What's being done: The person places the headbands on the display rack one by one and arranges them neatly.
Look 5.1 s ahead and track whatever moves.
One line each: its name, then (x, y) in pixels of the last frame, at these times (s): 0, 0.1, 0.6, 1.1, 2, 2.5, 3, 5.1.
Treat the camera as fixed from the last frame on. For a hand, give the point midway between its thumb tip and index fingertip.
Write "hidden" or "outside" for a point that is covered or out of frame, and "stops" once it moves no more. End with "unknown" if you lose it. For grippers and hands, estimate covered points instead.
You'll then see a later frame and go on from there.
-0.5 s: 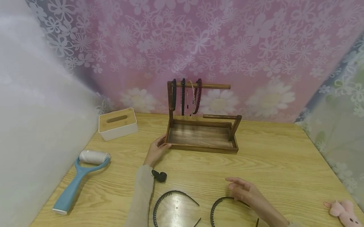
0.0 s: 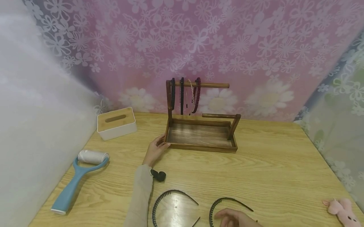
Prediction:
black toothed headband: (211, 213) (211, 213) (209, 207) (221, 179) (251, 125) (244, 103) (230, 93) (204, 93)

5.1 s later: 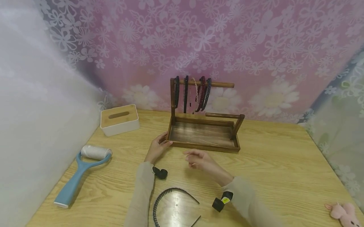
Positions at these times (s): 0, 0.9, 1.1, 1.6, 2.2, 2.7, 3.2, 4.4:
blue patterned toothed headband: (155, 206) (157, 205) (161, 200) (174, 186) (208, 167) (230, 147) (250, 118) (217, 94)

